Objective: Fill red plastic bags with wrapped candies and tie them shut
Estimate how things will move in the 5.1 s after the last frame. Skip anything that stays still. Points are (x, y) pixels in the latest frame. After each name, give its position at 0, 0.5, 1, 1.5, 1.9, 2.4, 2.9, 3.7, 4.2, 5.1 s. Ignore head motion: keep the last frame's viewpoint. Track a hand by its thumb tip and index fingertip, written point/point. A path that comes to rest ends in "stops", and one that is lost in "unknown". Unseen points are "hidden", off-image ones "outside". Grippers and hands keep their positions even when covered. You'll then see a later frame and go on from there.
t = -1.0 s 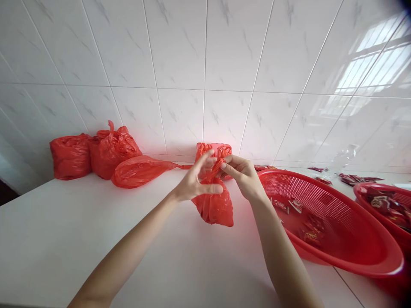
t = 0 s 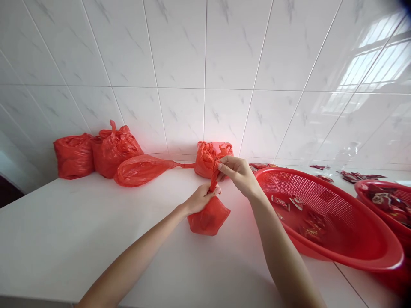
small knotted red plastic bag: (209, 212) (205, 208) (90, 178) (45, 198) (91, 184) stops
thin red plastic bag: hidden hidden hidden hidden hidden hidden (214, 148) (205, 136) (222, 195) (214, 194)
left hand: (222, 189)/(219, 196) (211, 188)/(212, 194) (86, 155)/(90, 157) (78, 175)/(51, 172) (152, 146)/(154, 143) unknown
right hand: (217, 163)/(219, 170) (217, 167)/(216, 171) (243, 157)/(238, 158) (232, 169)/(228, 169) (206, 209)/(201, 206) (196, 246)/(191, 247) (200, 244)/(195, 246) (218, 200)/(218, 191) (231, 190)/(229, 188) (226, 195)/(226, 189)

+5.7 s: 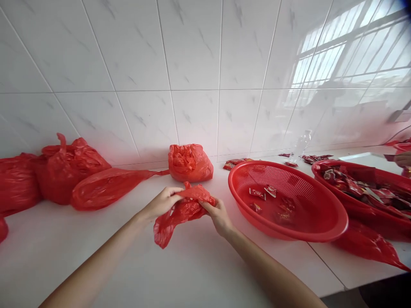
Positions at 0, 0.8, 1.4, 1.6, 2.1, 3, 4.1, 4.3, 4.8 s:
thin red plastic bag: (182, 210) (185, 199) (190, 182) (178, 180) (177, 194) (171, 212) (179, 221) (185, 218) (189, 216)
left hand: (188, 196)/(189, 203) (158, 184)/(167, 179) (162, 171)/(168, 173) (139, 163)/(144, 164) (127, 175)/(140, 171) (166, 227)/(164, 236) (177, 212)/(176, 219) (164, 226)/(167, 224) (169, 214)/(175, 219)
right hand: (200, 200)/(197, 201) (210, 198)/(206, 200) (218, 185)/(215, 187) (217, 186)/(215, 184) (217, 200)/(213, 206) (190, 220)/(182, 225) (197, 224)/(191, 223) (196, 230)/(200, 218) (200, 223)/(195, 218)

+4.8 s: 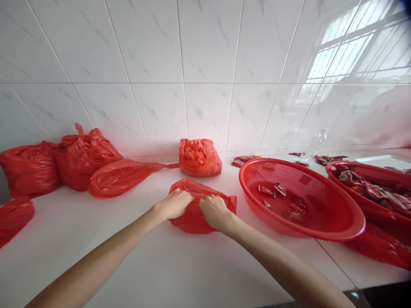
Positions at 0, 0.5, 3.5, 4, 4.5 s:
handful of red wrapped candies: (283, 199) (283, 199) (275, 202) (266, 197) (257, 192)
left hand: (181, 205)/(186, 211) (180, 213)/(182, 213) outside stops
right hand: (210, 215)/(205, 211) (211, 215)/(213, 208) (285, 210)/(274, 203) unknown

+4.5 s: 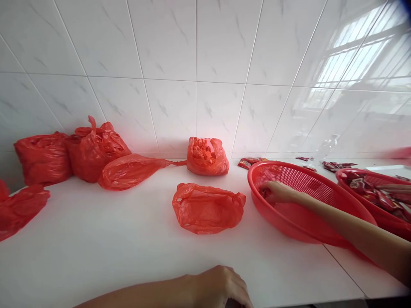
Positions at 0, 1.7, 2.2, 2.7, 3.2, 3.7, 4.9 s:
handful of red wrapped candies: (266, 193) (208, 201) (208, 201) (208, 202) (211, 202) (211, 201) (218, 202)
right hand: (269, 199)/(265, 198) (209, 187)/(210, 184) (208, 187)/(209, 186) (214, 198)/(213, 199) (227, 196)/(221, 197) (221, 205)/(209, 204) (218, 194)/(214, 185)

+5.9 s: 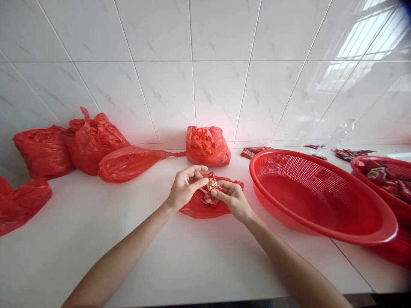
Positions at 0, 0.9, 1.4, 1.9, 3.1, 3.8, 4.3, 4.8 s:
thin red plastic bag: (207, 201) (207, 201) (207, 201) (206, 196) (200, 190) (196, 194) (196, 196) (194, 199)
red and gold wrapped candy: (211, 182) (213, 180) (223, 174) (222, 190) hidden hidden hidden hidden
left hand: (209, 179)/(208, 171) (212, 179)/(210, 189) (205, 172)/(208, 173) (189, 195)/(194, 179) (176, 171)/(182, 161) (182, 171)/(182, 167) (178, 176)/(174, 180) (166, 192)/(179, 184)
right hand: (213, 191)/(209, 190) (215, 191)/(212, 188) (222, 180)/(219, 178) (222, 187)/(216, 180) (228, 178)/(227, 170) (224, 180)/(223, 174) (224, 179)/(223, 171) (210, 188)/(205, 185)

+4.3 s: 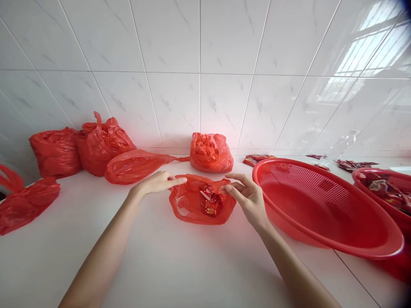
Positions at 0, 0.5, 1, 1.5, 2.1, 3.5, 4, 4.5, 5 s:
thin red plastic bag: (202, 200) (199, 202) (199, 201) (202, 197) (211, 190) (189, 188) (185, 188) (178, 191) (181, 188)
handful of red wrapped candies: (211, 200) (210, 203) hidden hidden (210, 192) (182, 186) (183, 188) (184, 190) (186, 191)
left hand: (183, 180)/(178, 184) (171, 195)/(183, 189) (173, 191)/(182, 181) (171, 162)/(169, 151) (191, 200)/(202, 178) (177, 173)/(186, 169) (171, 181)/(177, 183) unknown
right hand: (228, 185)/(227, 177) (215, 193)/(210, 190) unknown

